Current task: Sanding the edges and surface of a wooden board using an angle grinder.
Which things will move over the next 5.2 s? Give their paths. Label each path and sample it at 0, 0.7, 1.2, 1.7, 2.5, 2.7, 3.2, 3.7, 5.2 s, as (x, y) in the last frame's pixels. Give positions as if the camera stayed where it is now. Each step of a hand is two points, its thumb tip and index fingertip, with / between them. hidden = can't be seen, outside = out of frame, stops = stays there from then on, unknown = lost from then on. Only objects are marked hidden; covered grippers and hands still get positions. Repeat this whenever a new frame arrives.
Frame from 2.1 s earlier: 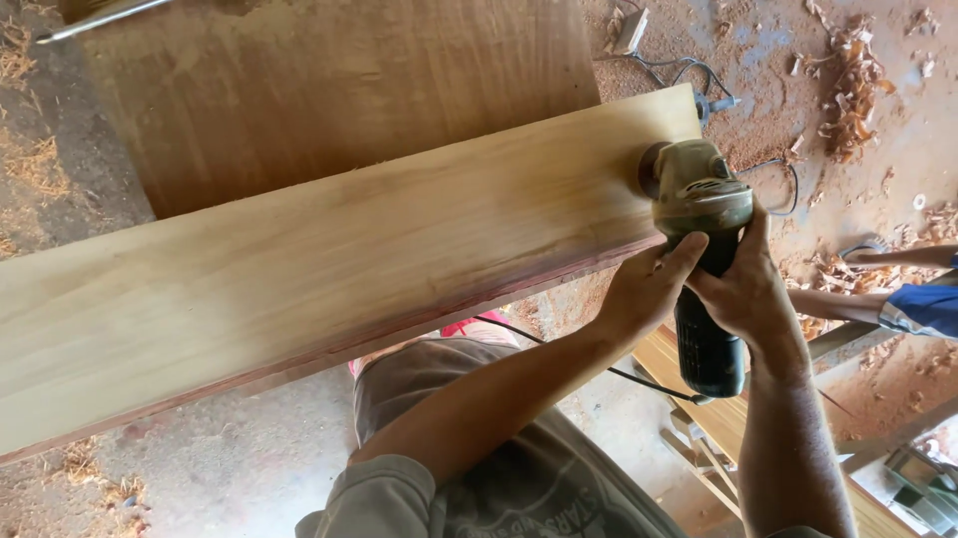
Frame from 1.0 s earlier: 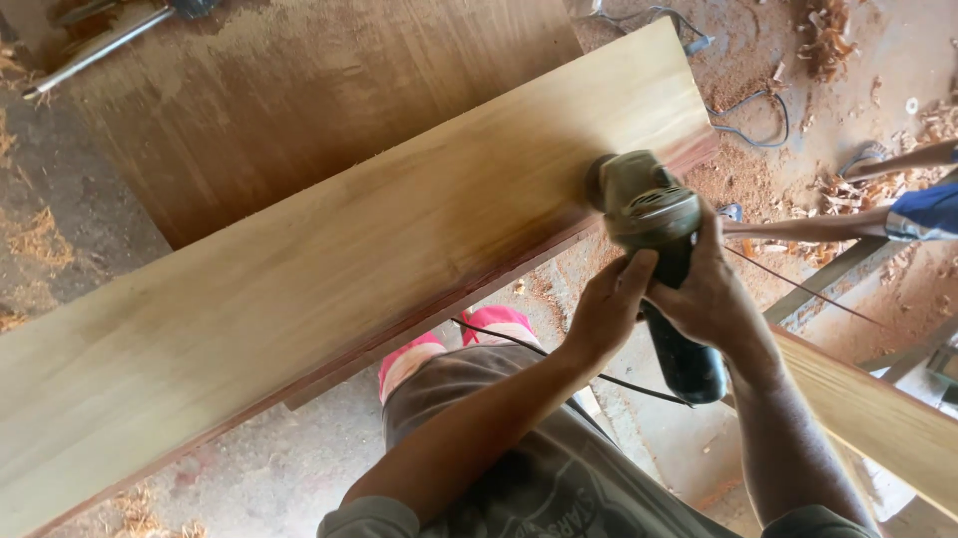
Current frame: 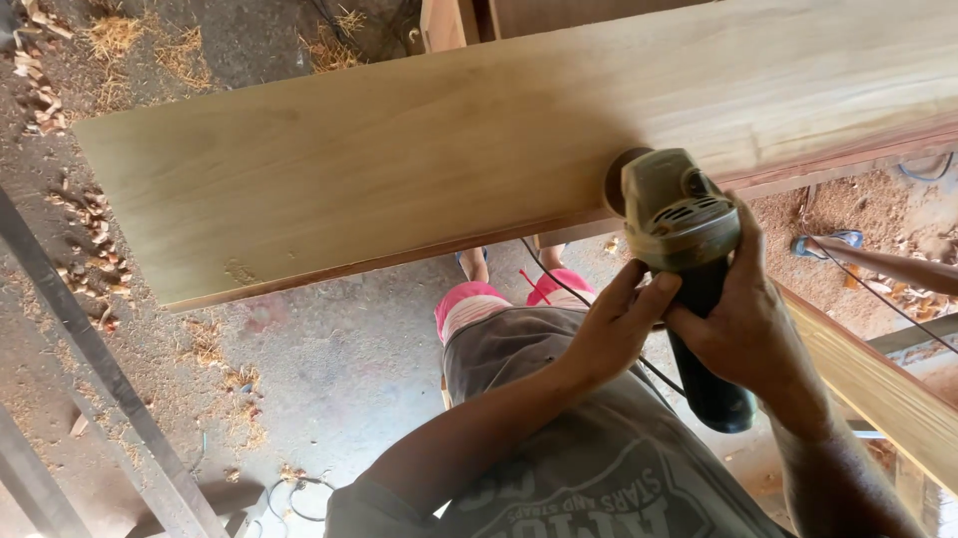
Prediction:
angle grinder: (689, 269) (595, 273) (728, 257) (874, 257) (705, 280) (649, 288) (495, 290) (628, 253) (707, 273)
left hand: (665, 281)/(676, 256) (567, 294)/(582, 271) (696, 270)/(710, 244) (846, 260)/(843, 252) (701, 296)/(706, 269) (645, 303)/(652, 271) (498, 318)/(512, 293) (609, 265)/(618, 242) (697, 293)/(691, 254)
right hand: (673, 297)/(743, 194) (604, 318)/(651, 195) (700, 287)/(786, 179) (824, 283)/(930, 211) (689, 307)/(752, 215) (640, 321)/(687, 211) (513, 330)/(525, 207) (616, 296)/(660, 176) (695, 308)/(749, 200)

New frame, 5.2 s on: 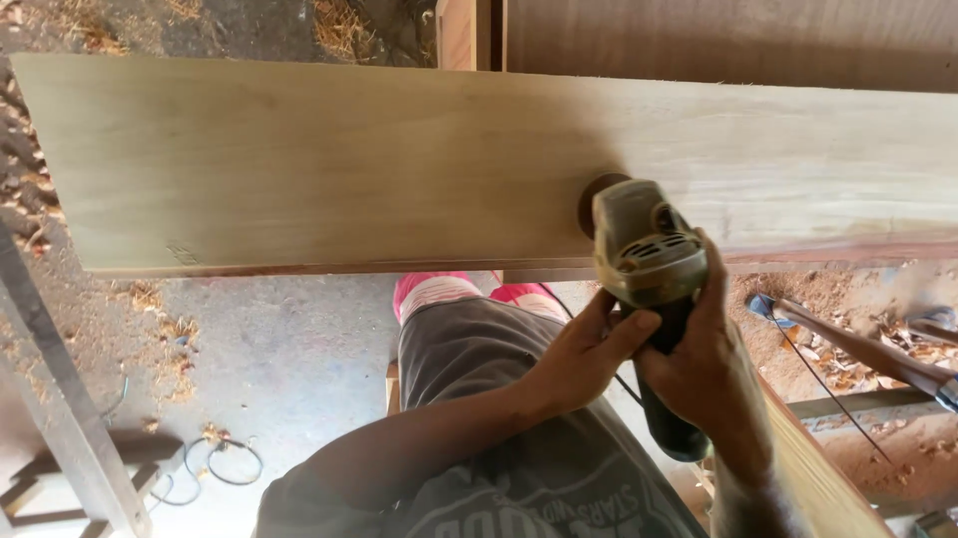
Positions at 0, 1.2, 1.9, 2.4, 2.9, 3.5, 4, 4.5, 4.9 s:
angle grinder: (659, 299) (882, 311) (867, 269) (924, 272) (858, 255) (776, 260) (906, 281) (923, 292) (884, 300)
left hand: (646, 317)/(646, 277) (887, 318)/(861, 293) (856, 274)/(831, 255) (954, 266)/(901, 258) (852, 255)/(830, 245) (769, 275)/(750, 247) (917, 279)/(884, 263) (950, 288)/(897, 275) (894, 296)/(858, 276)
right hand: (641, 331)/(709, 234) (841, 322)/(951, 276) (859, 283)/(939, 219) (897, 276)/outside (833, 269)/(943, 208) (774, 285)/(847, 204) (877, 285)/outside (892, 294)/outside (848, 305)/(945, 258)

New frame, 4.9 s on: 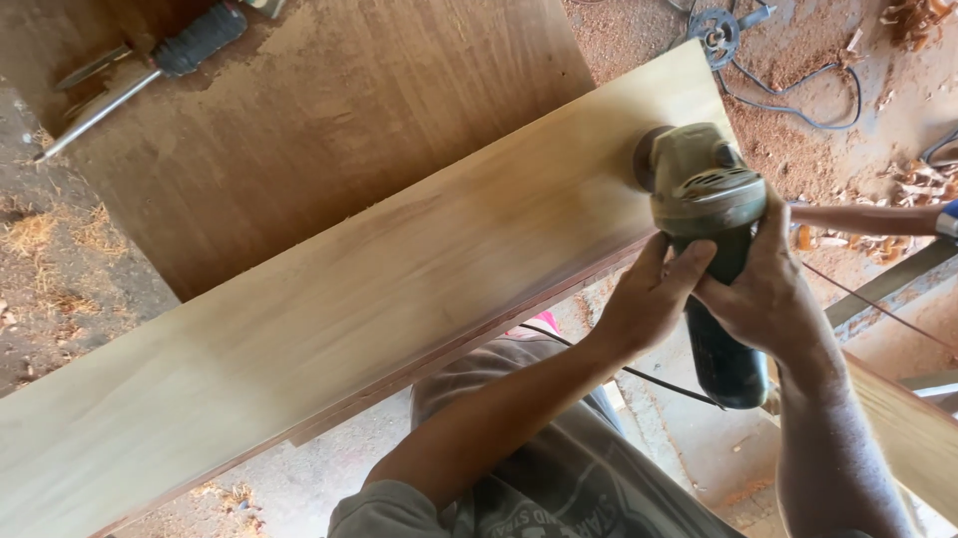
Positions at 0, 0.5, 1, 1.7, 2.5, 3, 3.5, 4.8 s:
angle grinder: (714, 247) (534, 317) (636, 272) (789, 234) (523, 285) (365, 344) (350, 341) hidden
left hand: (703, 246)/(697, 223) (519, 338)/(533, 305) (622, 293)/(621, 254) (791, 239)/(763, 219) (494, 305)/(516, 277) (359, 362)/(378, 323) (343, 358)/(367, 317) (163, 456)/(193, 429)
right hand: (684, 263)/(752, 181) (532, 348)/(568, 243) (617, 298)/(667, 204) (753, 255)/(805, 214) (522, 304)/(551, 214) (358, 377)/(359, 271) (351, 374)/(336, 273) unknown

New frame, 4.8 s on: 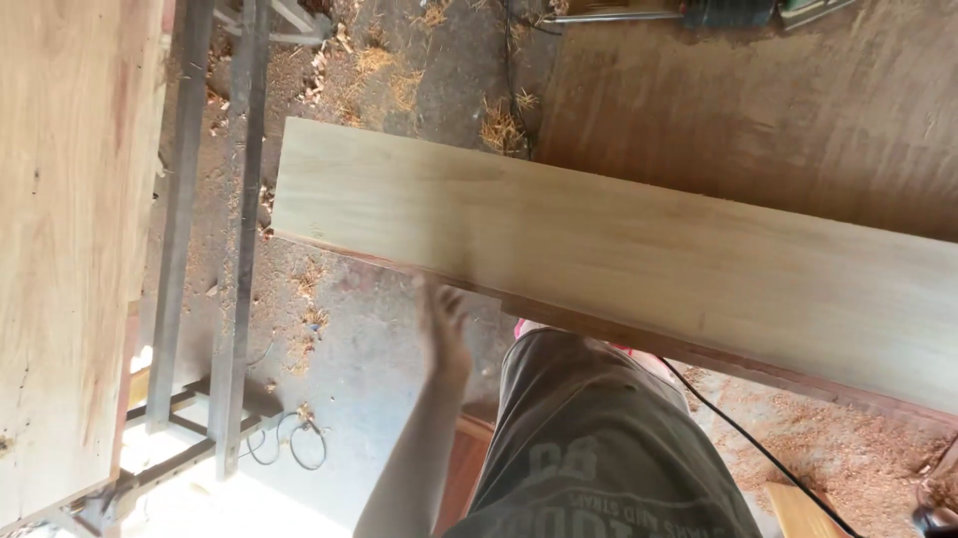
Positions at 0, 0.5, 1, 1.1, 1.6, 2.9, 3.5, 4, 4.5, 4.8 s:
angle grinder: hidden hidden outside outside outside (893, 442) (752, 386) (675, 360) (681, 344) (709, 344)
long pale wooden board: (636, 257) (414, 132) outside outside (858, 230) (881, 300) stops
left hand: (416, 282)/(428, 279) (242, 138)/(280, 99) outside outside outside (862, 441)/(870, 426) (724, 369)/(757, 383) (645, 355)/(685, 350) (661, 340)/(693, 328) (673, 338)/(713, 327)

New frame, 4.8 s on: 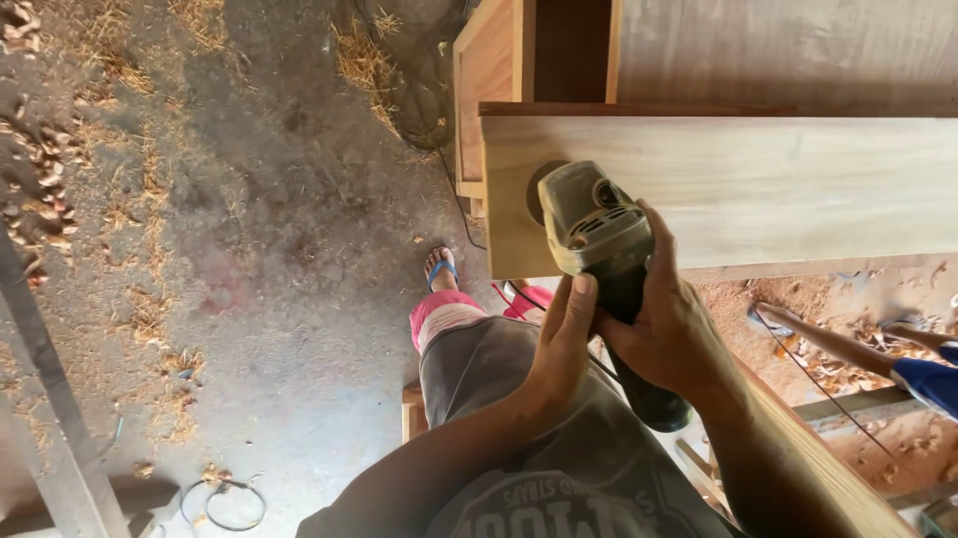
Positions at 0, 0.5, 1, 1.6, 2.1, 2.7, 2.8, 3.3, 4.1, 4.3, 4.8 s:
angle grinder: (614, 276) (721, 284) (619, 272) (613, 259) (693, 283) (530, 259) (526, 257) (607, 278) (835, 291) (883, 295) outside
left hand: (578, 278)/(606, 254) (696, 278)/(705, 259) (591, 272)/(613, 249) (578, 261)/(600, 239) (674, 274)/(676, 259) (508, 276)/(541, 267) (495, 282)/(533, 271) (558, 303)/(582, 301) (810, 282)/(799, 267) (869, 276)/(854, 266) (444, 238)/(381, 253)
right hand: (594, 307)/(652, 200) (691, 300)/(757, 229) (600, 297)/(658, 196) (595, 289)/(657, 184) (665, 294)/(740, 220) (538, 295)/(600, 187) (539, 299)/(595, 185) (621, 320)/(675, 220) (816, 300)/(901, 240) (852, 302)/(947, 250) (945, 320)/outside

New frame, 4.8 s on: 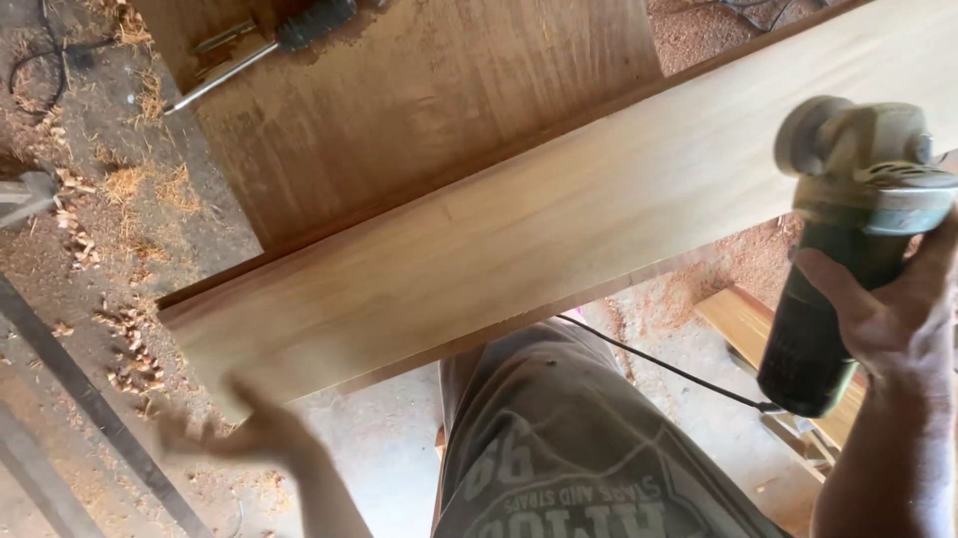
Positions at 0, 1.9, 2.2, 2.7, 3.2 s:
angle grinder: (846, 239) (783, 210) (816, 181) (745, 176) (662, 234)
long pale wooden board: (546, 217) hidden hidden hidden (467, 269)
right hand: (803, 261)/(880, 192) (747, 231)/(828, 150) (779, 188)/(868, 125) (710, 193)/(791, 115) (627, 251)/(695, 145)

